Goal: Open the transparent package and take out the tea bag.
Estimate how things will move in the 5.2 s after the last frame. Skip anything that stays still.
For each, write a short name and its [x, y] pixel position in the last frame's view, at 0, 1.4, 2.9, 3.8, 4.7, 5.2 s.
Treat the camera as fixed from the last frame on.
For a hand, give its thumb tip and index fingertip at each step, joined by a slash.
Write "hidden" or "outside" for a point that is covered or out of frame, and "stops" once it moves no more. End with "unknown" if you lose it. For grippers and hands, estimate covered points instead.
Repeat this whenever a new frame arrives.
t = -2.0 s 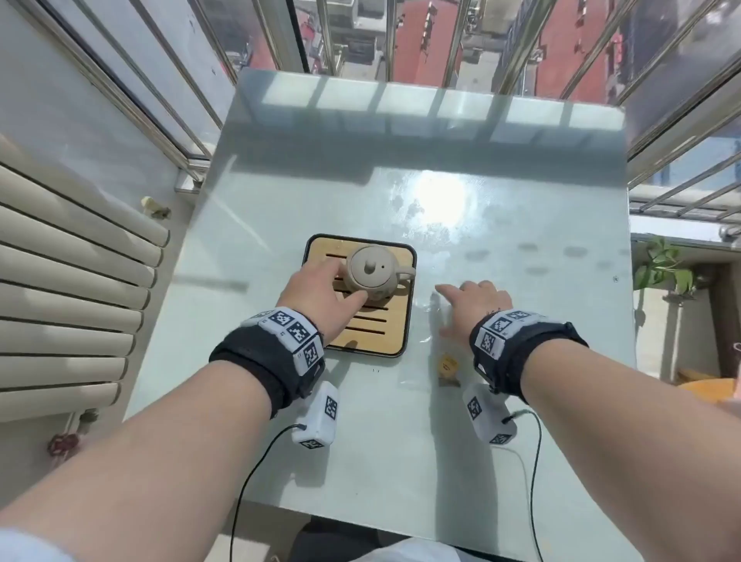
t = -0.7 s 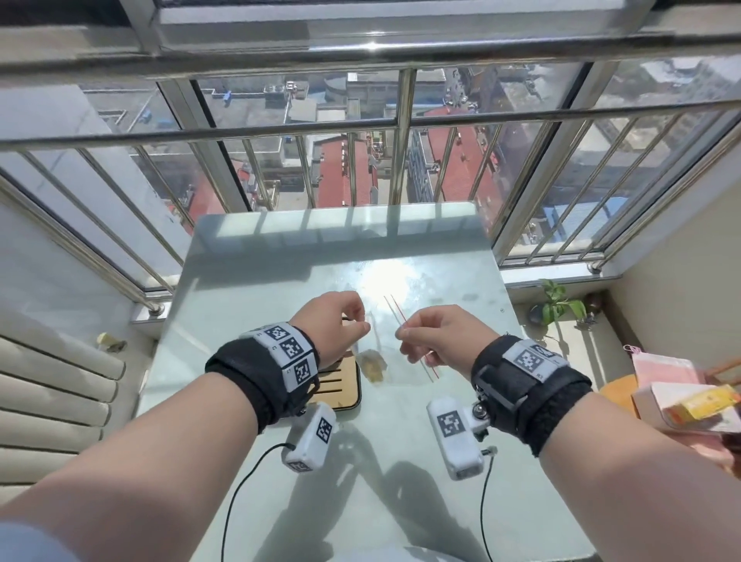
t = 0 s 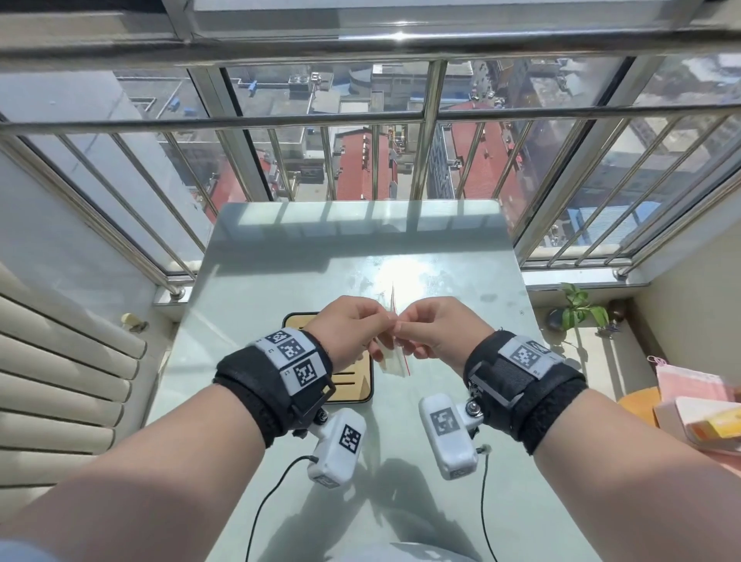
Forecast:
transparent zip bag: [393, 338] [392, 320] [380, 316] [394, 289] [459, 314] [481, 316]
tea bag with yellow tag: [390, 360] hidden [367, 327] [358, 305] [433, 326] [455, 323]
left hand: [394, 315]/[395, 336] [392, 299]/[389, 315] [358, 298]/[359, 313] [345, 290]/[358, 294] [437, 298]/[441, 303] [459, 294]/[462, 298]
right hand: [390, 328]/[398, 336] [378, 317]/[397, 317] [409, 315]/[386, 319] [395, 300]/[400, 286] [447, 328]/[457, 323] [469, 317]/[480, 320]

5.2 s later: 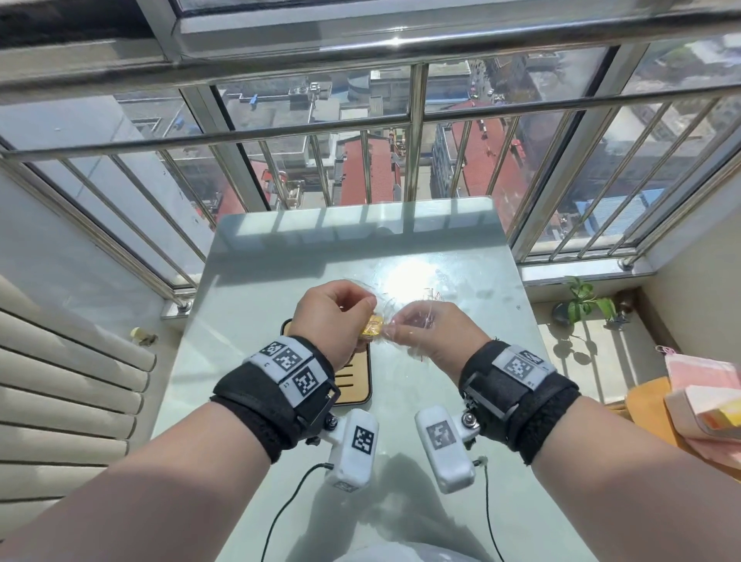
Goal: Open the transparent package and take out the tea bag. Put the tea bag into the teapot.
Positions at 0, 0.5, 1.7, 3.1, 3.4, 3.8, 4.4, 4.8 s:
transparent zip bag: [402, 319] [273, 314] [163, 334] hidden hidden hidden [334, 284] [334, 284]
tea bag with yellow tag: [373, 327] [293, 330] [285, 312] [221, 302] [250, 324] [257, 304] [303, 329] [301, 308]
gray clay teapot lid: hidden hidden [136, 326] [174, 330] [182, 327] [195, 336] [240, 328] [240, 328]
left hand: [371, 298]/[374, 303] [277, 298]/[276, 310] [194, 342]/[196, 347] [174, 328]/[174, 327] [179, 322]/[180, 323] [191, 336]/[191, 336] [235, 327]/[234, 327] [234, 326]/[234, 327]
right hand: [377, 328]/[390, 331] [279, 328]/[295, 334] [264, 269]/[250, 278] [215, 289]/[217, 289] [230, 288]/[227, 290] [255, 292]/[254, 294] [299, 290]/[299, 290] [305, 286]/[305, 285]

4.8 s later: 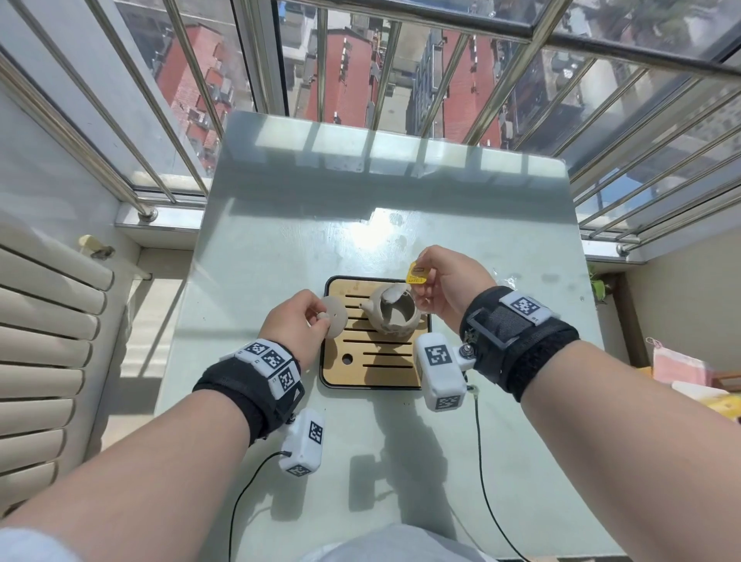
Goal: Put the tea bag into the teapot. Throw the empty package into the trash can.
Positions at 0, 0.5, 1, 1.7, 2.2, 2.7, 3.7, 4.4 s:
transparent zip bag: [519, 293] [519, 293] [519, 293] [519, 293] outside [620, 449] outside hidden
tea bag with yellow tag: [399, 291] [396, 308] [457, 297] [678, 392] [720, 454] stops
gray clay teapot lid: [331, 316] [346, 316] [376, 301] [625, 367] [668, 416] [539, 428] outside hidden
left hand: [323, 313]/[323, 315] [338, 312]/[338, 316] [368, 291]/[367, 292] [595, 338]/[588, 333] [661, 417]/[663, 412] [566, 436]/[555, 418] outside unknown
right hand: [419, 270]/[422, 270] [436, 301]/[430, 305] [474, 295]/[465, 299] [711, 400]/[712, 410] outside [629, 451]/[622, 449] outside unknown

